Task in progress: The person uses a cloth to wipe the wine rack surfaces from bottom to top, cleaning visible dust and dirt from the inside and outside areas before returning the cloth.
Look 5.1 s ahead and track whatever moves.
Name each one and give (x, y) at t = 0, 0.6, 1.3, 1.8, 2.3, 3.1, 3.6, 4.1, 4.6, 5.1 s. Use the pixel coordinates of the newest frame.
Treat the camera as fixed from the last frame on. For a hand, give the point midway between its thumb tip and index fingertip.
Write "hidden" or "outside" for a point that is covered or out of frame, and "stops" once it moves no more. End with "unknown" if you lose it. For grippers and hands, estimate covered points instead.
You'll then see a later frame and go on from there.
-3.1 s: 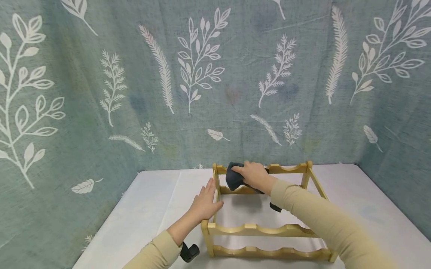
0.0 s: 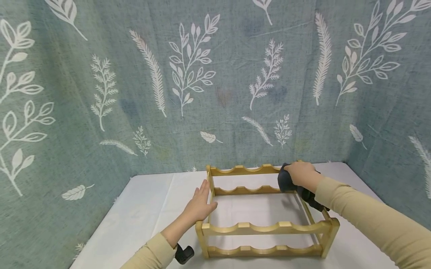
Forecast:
wooden wine rack: (263, 210) (263, 210) (263, 210) (261, 209) (256, 207) (250, 200) (248, 198) (253, 197) (258, 198) (259, 196)
dark gray cloth: (294, 182) (304, 180) (315, 178) (315, 179) (320, 186) (320, 175) (311, 178) (322, 191) (329, 213) (286, 231)

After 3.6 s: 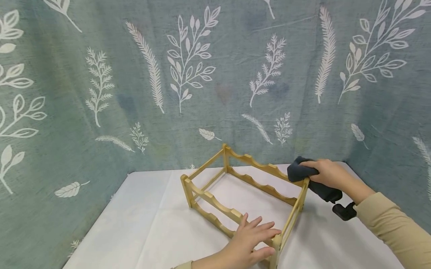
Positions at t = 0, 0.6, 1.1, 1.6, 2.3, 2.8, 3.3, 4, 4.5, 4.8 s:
wooden wine rack: (246, 198) (252, 198) (257, 198) (258, 197) (257, 190) stops
dark gray cloth: (312, 179) (323, 193) (330, 216) (285, 233) (230, 254) (268, 249) (300, 254) (226, 253) (268, 250) (300, 251)
left hand: (271, 238) (250, 239) (225, 234) (218, 228) (214, 214) stops
right hand: (297, 171) (305, 185) (307, 209) unknown

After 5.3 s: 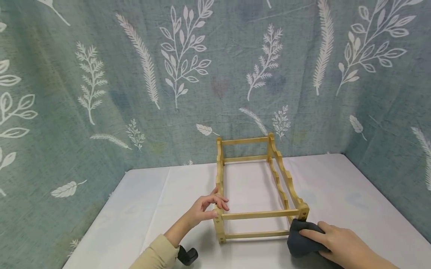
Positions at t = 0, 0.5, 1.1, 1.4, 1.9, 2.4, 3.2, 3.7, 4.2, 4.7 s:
dark gray cloth: (309, 241) (313, 239) (322, 221) (314, 238) (274, 241) (233, 231) (301, 229) (241, 231) (279, 228) (300, 236)
right hand: (300, 243) (302, 242) (308, 223) (301, 240) (262, 244) (223, 232) (289, 234) (231, 233) (268, 232) (288, 240)

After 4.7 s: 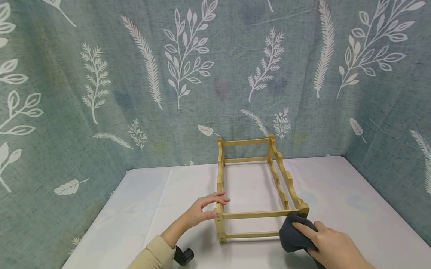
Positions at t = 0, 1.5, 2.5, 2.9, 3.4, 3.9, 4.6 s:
dark gray cloth: (300, 236) (237, 250) (256, 174) (237, 174) (251, 173) stops
left hand: (216, 207) (215, 205) (216, 228) (215, 232) stops
right hand: (288, 240) (225, 250) (239, 165) (226, 172) (241, 169) unknown

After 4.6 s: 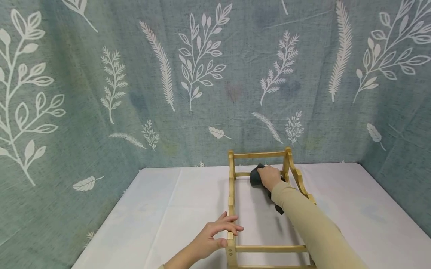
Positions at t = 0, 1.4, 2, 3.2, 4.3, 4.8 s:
dark gray cloth: (263, 179) (272, 160) (257, 162) (296, 152) (363, 215) (360, 215)
right hand: (252, 174) (258, 154) (243, 155) (280, 137) (346, 197) (318, 174)

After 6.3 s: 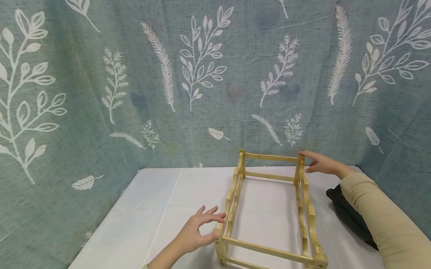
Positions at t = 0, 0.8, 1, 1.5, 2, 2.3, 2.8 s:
wooden wine rack: (270, 209) (264, 203) (264, 203) (264, 202) (266, 199) (266, 196) (260, 194)
left hand: (215, 225) (196, 185) (197, 182) (248, 236) (235, 224) (220, 212) (198, 203)
right hand: (292, 161) (321, 180) (319, 179) (306, 170) (312, 178) (315, 188) (305, 195)

